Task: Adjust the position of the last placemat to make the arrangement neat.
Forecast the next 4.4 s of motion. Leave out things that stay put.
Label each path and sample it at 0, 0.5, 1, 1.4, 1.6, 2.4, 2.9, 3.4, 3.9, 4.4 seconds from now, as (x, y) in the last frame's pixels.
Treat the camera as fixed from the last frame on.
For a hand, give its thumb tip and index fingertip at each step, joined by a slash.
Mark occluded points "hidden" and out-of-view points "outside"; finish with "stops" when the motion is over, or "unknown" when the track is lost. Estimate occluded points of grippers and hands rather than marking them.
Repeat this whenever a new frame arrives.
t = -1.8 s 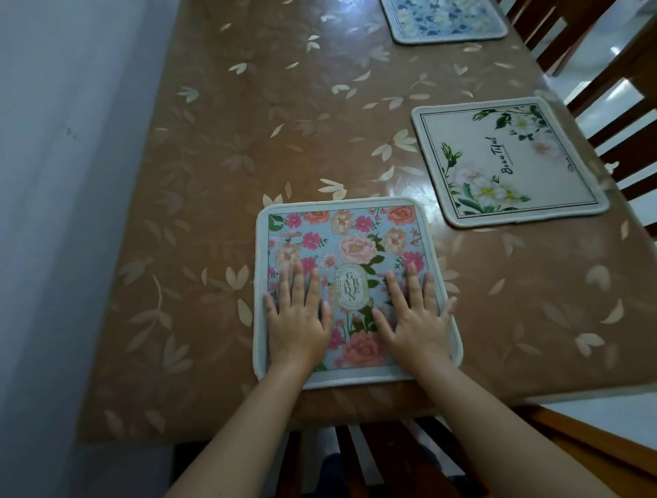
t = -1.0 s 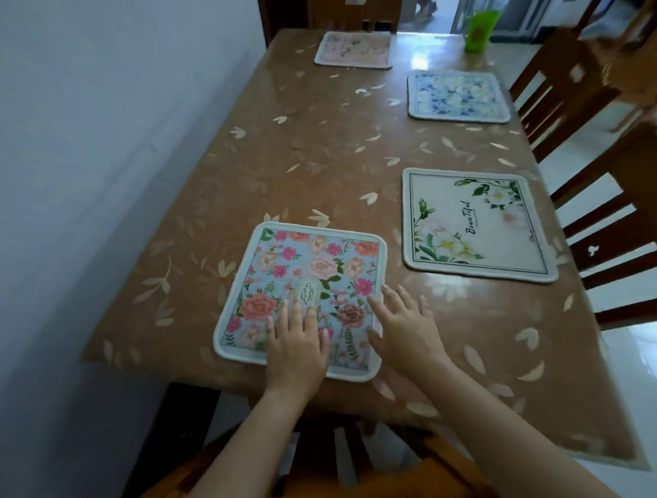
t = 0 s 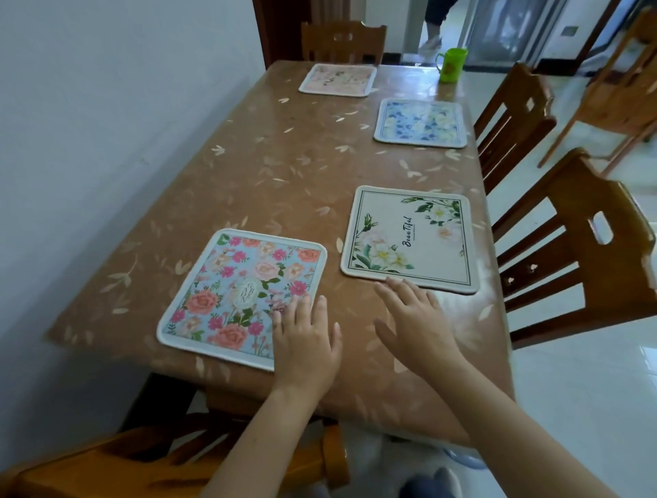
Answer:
left hand: (336, 320)/(320, 292) (488, 303)/(461, 276) (591, 299)/(561, 272) outside outside (592, 184)/(564, 175) (512, 202)/(492, 196) (482, 215)/(460, 217) (469, 229)/(447, 231) (468, 240)/(456, 237)
right hand: (373, 315)/(376, 279) (536, 298)/(528, 260) (637, 291)/(631, 251) outside outside (625, 163)/(609, 139) (532, 167)/(511, 152) (488, 185)/(466, 179) (473, 214)/(449, 210) (472, 214)/(453, 209)

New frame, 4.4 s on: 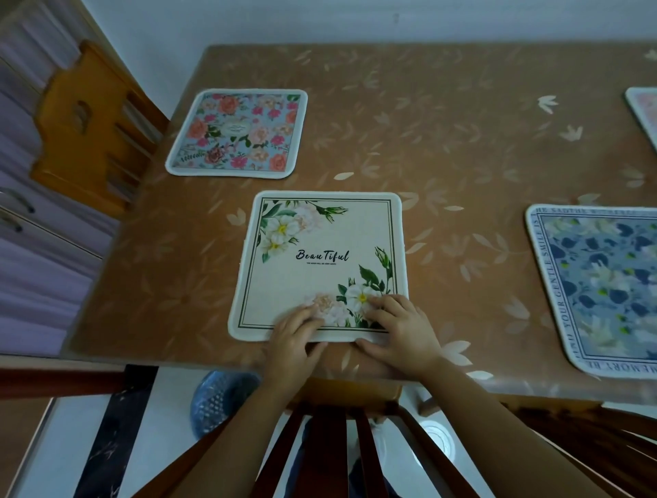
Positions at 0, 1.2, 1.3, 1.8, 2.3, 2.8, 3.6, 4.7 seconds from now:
white floral placemat with 'Beautiful' lettering: (321, 261) (359, 269) stops
left hand: (323, 343)/(320, 321) (357, 351)/(359, 343) (358, 352)/(358, 342) (357, 354)/(358, 347) (339, 357)/(340, 328) (327, 349)/(334, 324) (324, 348)/(320, 345) (334, 323)/(330, 289)
right hand: (360, 344)/(367, 316) (421, 362)/(422, 356) (421, 363)/(422, 357) (419, 363)/(420, 359) (410, 370)/(415, 346) (401, 365)/(409, 338) (399, 365)/(405, 342) (365, 339)/(373, 298)

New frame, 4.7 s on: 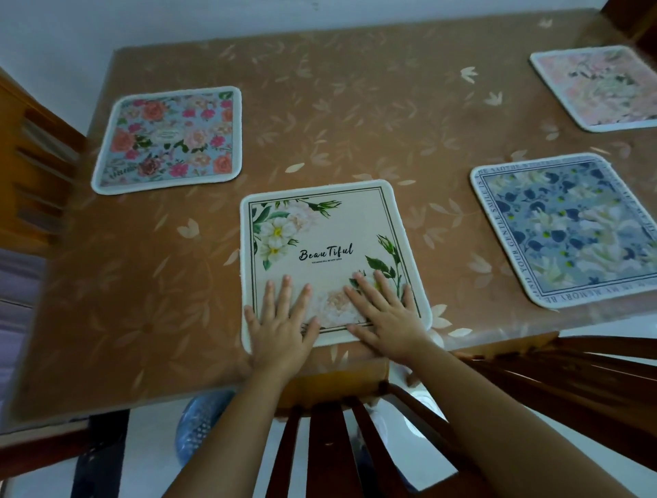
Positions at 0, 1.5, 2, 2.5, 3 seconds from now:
left hand: (315, 316)/(304, 283) (575, 294)/(560, 265) (582, 298)/(566, 270) (569, 287)/(552, 261) (544, 297)/(528, 268)
right hand: (349, 324)/(348, 283) (609, 294)/(600, 254) (611, 294)/(600, 258) (604, 288)/(590, 258) (594, 295)/(580, 263)

